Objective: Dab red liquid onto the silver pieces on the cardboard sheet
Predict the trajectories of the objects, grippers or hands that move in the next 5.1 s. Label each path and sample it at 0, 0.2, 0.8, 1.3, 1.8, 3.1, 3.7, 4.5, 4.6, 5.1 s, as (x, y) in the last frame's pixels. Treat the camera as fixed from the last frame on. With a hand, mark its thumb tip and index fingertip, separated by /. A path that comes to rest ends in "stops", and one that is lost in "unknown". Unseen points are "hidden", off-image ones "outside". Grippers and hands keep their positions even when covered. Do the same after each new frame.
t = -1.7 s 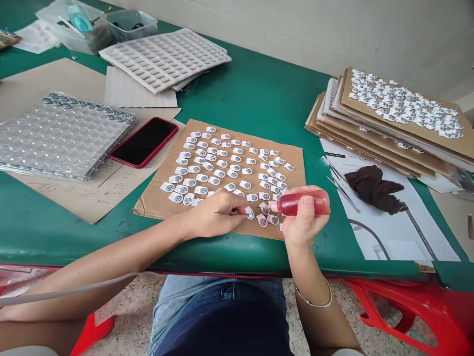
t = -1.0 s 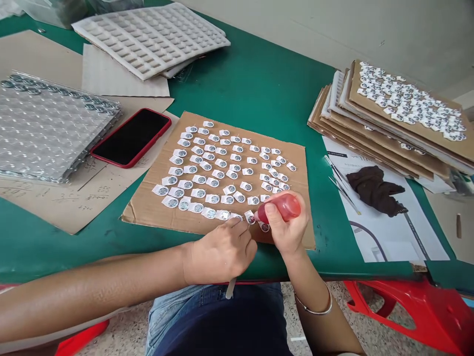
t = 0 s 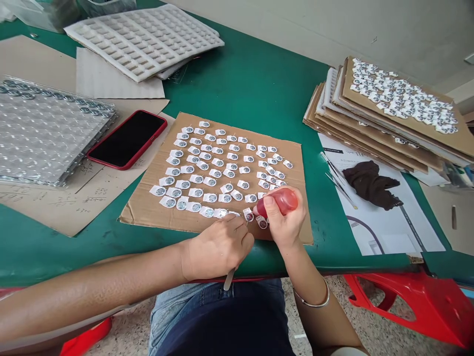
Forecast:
red squeeze bottle: (277, 203) (278, 202) (281, 202) (284, 204) (282, 207) (289, 227) stops
metal tweezers: (233, 267) (232, 268) (232, 268) (232, 265) (232, 261) (232, 198) stops
left hand: (247, 240)/(239, 249) (247, 239)/(240, 248) (247, 242)/(240, 248) (246, 242)/(240, 248) (243, 239)/(238, 248) (245, 214)/(243, 215) stops
right hand: (264, 197)/(273, 193) (265, 196)/(274, 194) (270, 196)/(279, 195) (271, 197)/(280, 196) (267, 203)/(278, 198) (274, 221)/(285, 217) (270, 222)/(284, 216) stops

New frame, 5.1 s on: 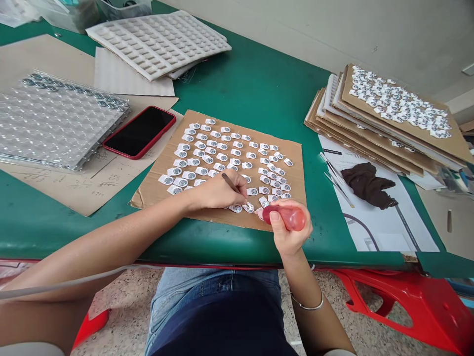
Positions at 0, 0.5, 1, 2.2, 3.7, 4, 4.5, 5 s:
red squeeze bottle: (284, 217) (283, 217) (279, 216) (315, 161) (273, 171) (275, 170) stops
metal tweezers: (234, 187) (234, 187) (234, 187) (235, 196) (244, 228) (243, 228) (241, 225) (241, 216)
left hand: (247, 203)/(245, 205) (246, 203)/(244, 203) (245, 203)/(244, 205) (248, 194)/(249, 199) (251, 211)/(248, 216) (252, 212)/(248, 216) (250, 211)/(244, 216) (249, 205)/(245, 213)
right hand: (270, 212)/(282, 206) (268, 213)/(280, 206) (264, 212)/(276, 205) (314, 153)/(315, 147) (260, 170)/(269, 165) (261, 169)/(270, 165) (263, 169)/(274, 164) (263, 171)/(275, 164)

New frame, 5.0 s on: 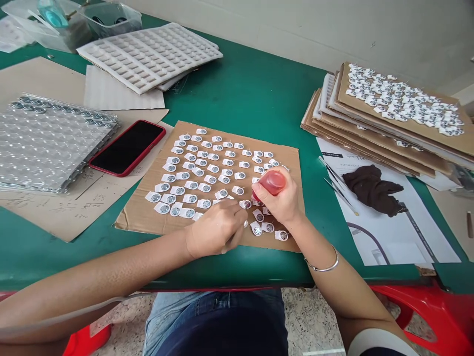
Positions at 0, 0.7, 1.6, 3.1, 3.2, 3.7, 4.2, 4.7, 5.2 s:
red squeeze bottle: (270, 185) (290, 214) (281, 214) (280, 219) (280, 220) (280, 220) (278, 220) stops
metal tweezers: (233, 235) (227, 212) (228, 213) (228, 210) (227, 208) (224, 205) (223, 200) stops
left hand: (240, 222)/(237, 231) (240, 210)/(238, 217) (240, 212)/(241, 219) (238, 209)/(238, 218) (237, 209)/(239, 217) (237, 208)/(240, 214) (237, 205)/(239, 209) stops
right hand: (253, 186)/(266, 177) (277, 214)/(284, 205) (268, 212)/(275, 202) (267, 217)/(274, 208) (267, 217)/(274, 209) (266, 218)/(273, 210) (264, 218)/(271, 210) stops

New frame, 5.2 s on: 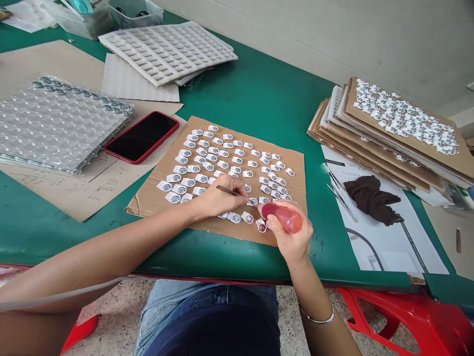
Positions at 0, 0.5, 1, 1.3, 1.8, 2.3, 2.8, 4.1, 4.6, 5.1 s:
red squeeze bottle: (283, 217) (287, 217) (330, 209) (351, 184) (302, 145) (293, 148) (283, 152) (264, 165) stops
metal tweezers: (231, 193) (232, 193) (214, 169) (230, 173) (229, 189) (228, 191) (232, 192) (237, 223) stops
left hand: (247, 201)/(247, 204) (246, 201)/(247, 204) (243, 175)/(238, 175) (248, 179)/(245, 181) (241, 189)/(243, 192) (239, 190)/(242, 194) (239, 190)/(240, 198) (241, 205)/(239, 210) stops
right hand: (269, 215)/(277, 205) (275, 215)/(283, 207) (352, 207)/(335, 199) (373, 174)/(343, 177) (308, 129)/(296, 136) (300, 133)/(291, 141) (283, 140)/(281, 145) (251, 163)/(259, 161) stops

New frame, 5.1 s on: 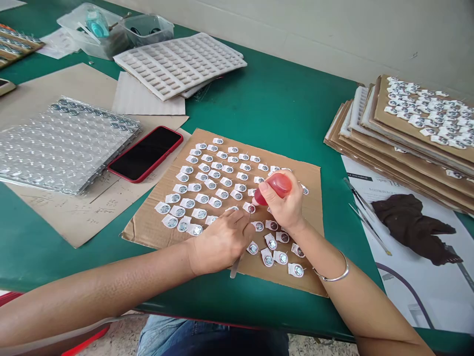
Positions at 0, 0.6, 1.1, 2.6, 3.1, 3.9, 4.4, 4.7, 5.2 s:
red squeeze bottle: (273, 188) (276, 185) (277, 186) (290, 215) stops
metal tweezers: (238, 255) (238, 252) (235, 241) (228, 195) stops
left hand: (247, 231)/(245, 237) (246, 231)/(243, 237) (245, 226)/(242, 237) (245, 207)/(243, 209) stops
right hand: (259, 184)/(268, 182) (261, 182)/(271, 181) (259, 184)/(271, 181) (277, 212)/(284, 207) (275, 212)/(284, 205) (272, 216)/(281, 208) stops

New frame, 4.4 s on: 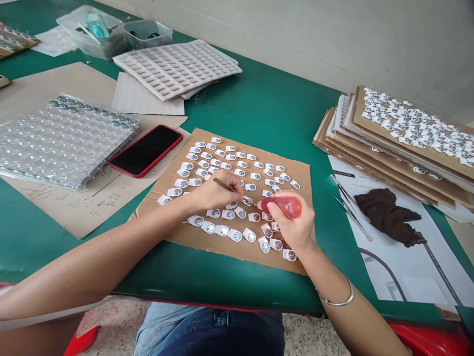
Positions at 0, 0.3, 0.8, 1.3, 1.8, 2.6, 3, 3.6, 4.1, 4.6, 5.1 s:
red squeeze bottle: (281, 207) (282, 205) (281, 204) (280, 204) (285, 205) (278, 206) (279, 207) (281, 205) (345, 183) (356, 183) (338, 186)
metal tweezers: (228, 188) (228, 188) (227, 188) (228, 187) (229, 189) (228, 188) (228, 188) (228, 188) (206, 166) (189, 151) (212, 206)
left hand: (242, 199)/(240, 201) (242, 200)/(240, 201) (243, 200)/(241, 201) (243, 199)/(240, 201) (243, 199)/(240, 201) (241, 199)/(240, 201) (242, 199)/(241, 201) (242, 199)/(241, 201) (236, 171)/(231, 171) (219, 151)/(214, 149) (235, 211)/(234, 211)
right hand: (269, 204)/(275, 198) (269, 204)/(276, 198) (271, 202)/(276, 198) (271, 201)/(275, 197) (276, 201)/(280, 197) (265, 207)/(272, 198) (266, 206)/(273, 199) (268, 204)/(274, 197) (375, 176)/(343, 178) (385, 178)/(357, 173) (364, 174)/(332, 179)

